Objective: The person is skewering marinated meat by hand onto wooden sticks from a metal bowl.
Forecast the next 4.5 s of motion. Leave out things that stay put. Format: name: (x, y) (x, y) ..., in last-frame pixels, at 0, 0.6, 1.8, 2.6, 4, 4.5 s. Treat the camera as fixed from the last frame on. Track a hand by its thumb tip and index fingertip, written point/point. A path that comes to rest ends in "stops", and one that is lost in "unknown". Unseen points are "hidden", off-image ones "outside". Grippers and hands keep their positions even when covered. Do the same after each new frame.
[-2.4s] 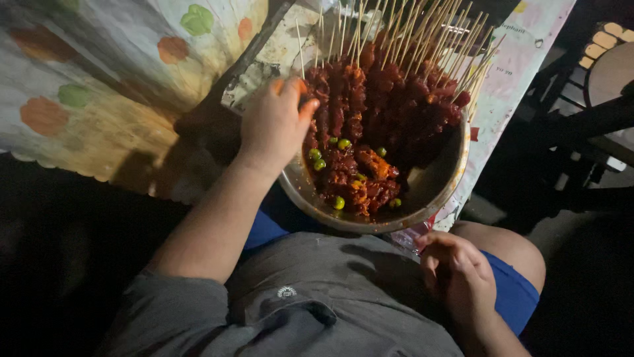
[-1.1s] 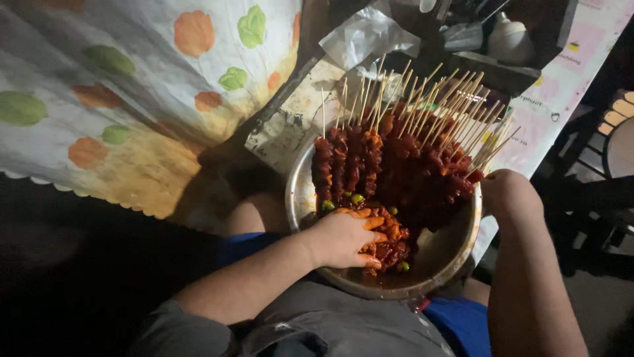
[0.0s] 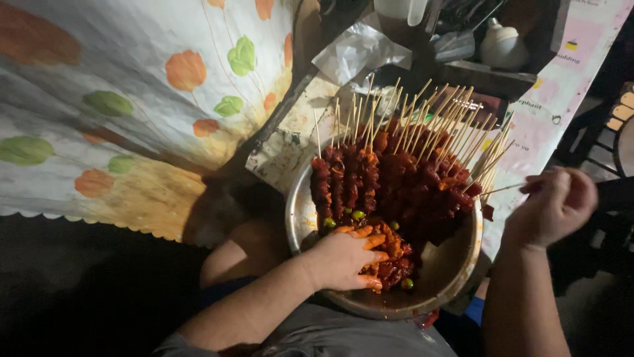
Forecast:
wooden skewer stick: (505, 188) hidden (470, 269) (462, 258) (454, 256) (431, 257)
heap of loose marinated meat: (381, 254) (385, 255) (368, 269) (353, 261) (349, 283) (345, 302)
left hand: (377, 286)/(385, 255) (371, 253)/(378, 239) (337, 268)/(337, 249) (380, 285)/(415, 260) (339, 258)/(359, 245) (334, 251)/(339, 245)
right hand: (561, 172)/(552, 176) (481, 268)/(475, 249) (470, 314)/(458, 299) (464, 319)/(451, 306) (456, 320)/(444, 304) (441, 317)/(436, 302)

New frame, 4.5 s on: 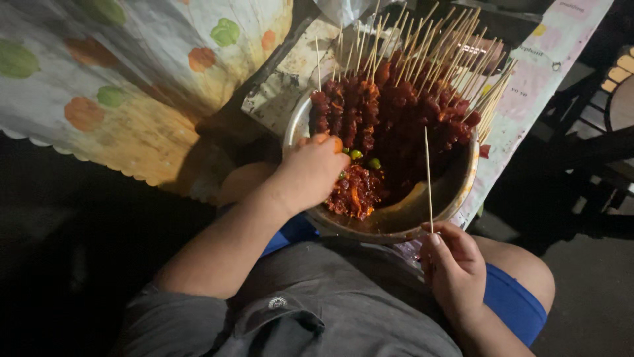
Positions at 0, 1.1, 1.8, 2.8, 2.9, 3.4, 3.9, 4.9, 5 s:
wooden skewer stick: (429, 181) (427, 186) (425, 184) (392, 198) (393, 198) (389, 202) stops
bright red meat cube: hidden hidden (351, 150) (362, 147) (361, 145) (362, 153) (372, 165) (366, 169) (370, 171)
left hand: (335, 173)/(339, 169) (347, 190)/(353, 180) (356, 148)/(359, 142) (360, 149)/(378, 135) (359, 146)/(376, 135) (353, 134)/(369, 143) (364, 149)/(379, 154) (359, 151)/(378, 159) (364, 158)/(381, 167)
right hand: (434, 236)/(430, 224) (433, 238)/(428, 227) (432, 238)/(427, 227) (408, 245)/(401, 237) (409, 246)/(400, 239) (405, 248)/(400, 240) (404, 247)/(399, 239) (406, 250)/(411, 240) (408, 249)/(412, 241)

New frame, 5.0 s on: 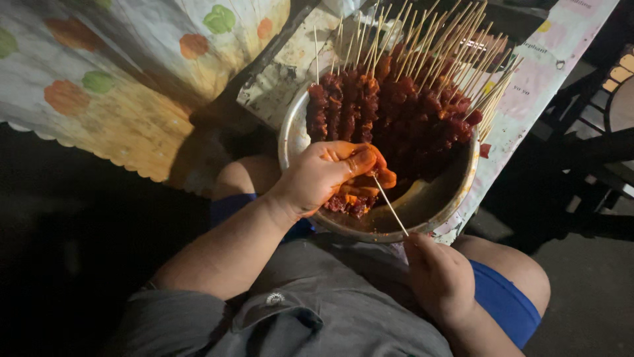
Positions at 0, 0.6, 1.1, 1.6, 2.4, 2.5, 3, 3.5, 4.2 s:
wooden skewer stick: (388, 202) (387, 194) (391, 185) (401, 182) (396, 186) (395, 187) (373, 200) (377, 198) (379, 200)
bright red meat cube: (371, 169) (388, 191) (399, 200) (402, 195) (400, 200) (397, 201) (380, 214) (383, 211) (385, 213)
dark red marinated meat piece: hidden hidden hidden hidden (339, 161) (345, 158) (343, 144) (346, 145) (349, 151)
left hand: (366, 155)/(382, 165) (387, 175)/(403, 184) (395, 196)/(408, 186) (337, 161)/(336, 156) (347, 155)/(352, 149) (345, 146)/(353, 143) (337, 134)/(346, 126) (349, 143)/(354, 133) (342, 134)/(349, 131)
right hand: (406, 247)/(410, 239) (407, 247)/(399, 244) (403, 244)/(400, 240) (414, 239)/(409, 235) (412, 243)/(406, 237) (410, 244)/(404, 238) (397, 254)/(394, 244) stops

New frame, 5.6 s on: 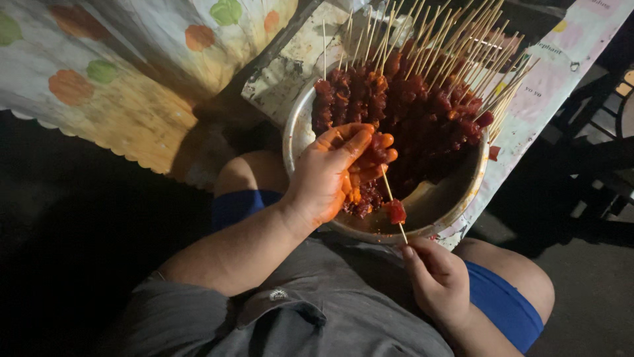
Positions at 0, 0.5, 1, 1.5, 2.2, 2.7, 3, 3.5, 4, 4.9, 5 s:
wooden skewer stick: (392, 200) (392, 200) (392, 204) (394, 201) (392, 199) (394, 200) (398, 191) (413, 186) (409, 189) (384, 197) (384, 197)
bright red meat cube: (395, 212) (395, 211) (394, 216) (397, 213) (394, 210) (396, 210) (402, 207) (415, 201) (412, 204) (391, 214) (391, 214)
dark red marinated meat piece: (373, 153) (373, 160) (379, 165) (380, 160) (384, 163) (388, 171) (395, 188) (410, 182) (407, 186) (382, 197) (382, 197)
left hand: (358, 133)/(372, 130) (369, 147)/(377, 138) (377, 156)/(386, 131) (365, 147)/(376, 122) (378, 158)/(394, 145) (385, 159)/(399, 156) (379, 162)/(393, 144) (338, 173)/(340, 169) (343, 190)/(335, 188) (352, 127)/(360, 125) (352, 124)/(360, 125)
right hand: (407, 252)/(401, 245) (407, 253)/(403, 242) (406, 255)/(404, 244) (407, 252)/(405, 242) (407, 250)/(403, 241) (407, 250)/(403, 242) (415, 251)/(409, 245) (424, 246)/(418, 239) (422, 248)/(414, 241) (407, 254)/(402, 248) (407, 254)/(401, 248)

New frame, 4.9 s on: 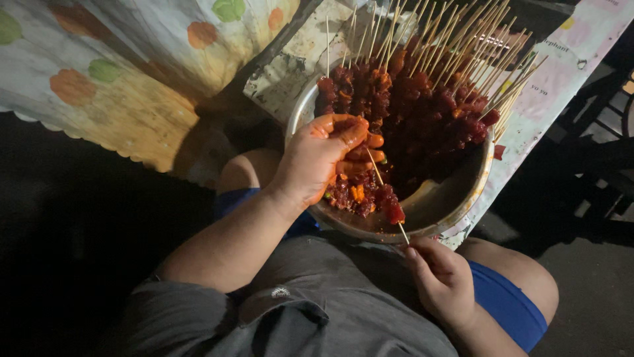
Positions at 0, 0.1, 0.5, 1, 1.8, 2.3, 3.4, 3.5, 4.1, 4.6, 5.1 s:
wooden skewer stick: (387, 196) (388, 196) (390, 198) (388, 198) (387, 200) (383, 204) (393, 200) (394, 200) (395, 194) (409, 187) (412, 187)
bright red meat cube: (394, 213) (395, 213) (397, 214) (395, 215) (393, 216) (389, 218) (399, 214) (399, 214) (401, 211) (412, 204) (416, 204)
dark red marinated meat piece: (385, 196) (386, 196) (388, 196) (386, 198) (383, 198) (380, 202) (391, 198) (391, 198) (395, 194) (408, 186) (411, 186)
dark red marinated meat piece: (357, 140) (357, 140) (365, 151) (358, 147) (363, 158) (360, 166) (381, 168) (381, 168) (391, 178) (405, 169) (408, 169)
left hand: (356, 125)/(365, 124) (356, 122)/(365, 123) (364, 131)/(375, 131) (360, 127)/(370, 127) (365, 136)/(377, 135) (368, 144)/(367, 145) (373, 152)/(382, 153) (375, 154)/(384, 155) (387, 169)/(397, 163) (370, 157)/(376, 133) (338, 191)/(340, 189)
right hand: (410, 254)/(405, 248) (410, 254)/(404, 248) (412, 254)/(405, 245) (410, 256)/(405, 247) (411, 257)/(407, 244) (408, 257)/(407, 246) (410, 252)/(408, 242) (410, 251)/(409, 242) (413, 253)/(409, 247) (421, 248)/(416, 242) (425, 248)/(419, 240)

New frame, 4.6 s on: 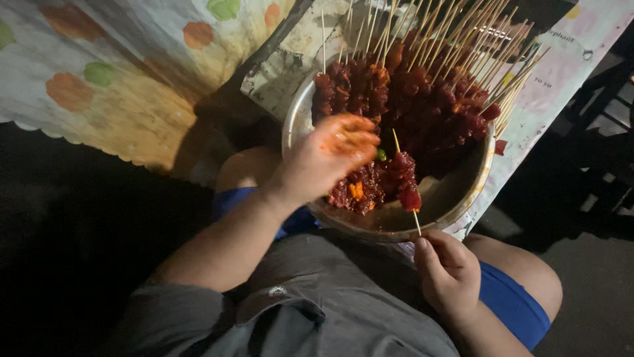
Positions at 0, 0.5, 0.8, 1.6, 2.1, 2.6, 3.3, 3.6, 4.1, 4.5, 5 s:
wooden skewer stick: (407, 183) (410, 184) (410, 185) (390, 191) (385, 195) (385, 196) (397, 190) (410, 188) (411, 189) (404, 191) (399, 192)
bright red meat cube: (410, 200) (414, 200) (413, 202) (397, 209) (392, 214) (394, 214) (403, 210) (414, 207) (414, 207) (408, 211) (404, 212)
dark red marinated meat piece: (406, 182) (409, 183) (408, 185) (390, 192) (384, 198) (386, 199) (397, 194) (410, 190) (410, 191) (405, 195) (400, 196)
dark red marinated meat piece: (402, 166) (406, 165) (405, 167) (384, 175) (378, 181) (379, 183) (394, 178) (407, 173) (408, 174) (401, 178) (396, 180)
dark red marinated meat piece: hidden hidden hidden (357, 149) (351, 141) (357, 152) (382, 160) (400, 156) (401, 158) (393, 158) (389, 161)
left hand: (366, 154)/(371, 130) (336, 189)/(337, 187) (332, 194)/(332, 190) (349, 135)/(362, 130) (356, 138)/(361, 128) (371, 158)/(375, 147) (373, 150)/(383, 143) (367, 158)/(379, 137) (388, 172)/(398, 173) (378, 150)/(398, 152) (376, 151)/(395, 147)
right hand: (420, 244)/(415, 238) (424, 245)/(418, 236) (423, 245)/(417, 236) (411, 250)/(407, 241) (407, 253)/(403, 243) (408, 252)/(404, 242) (416, 251)/(412, 244) (425, 249)/(419, 242) (423, 250)/(417, 243) (417, 252)/(413, 245) (414, 252)/(410, 243)

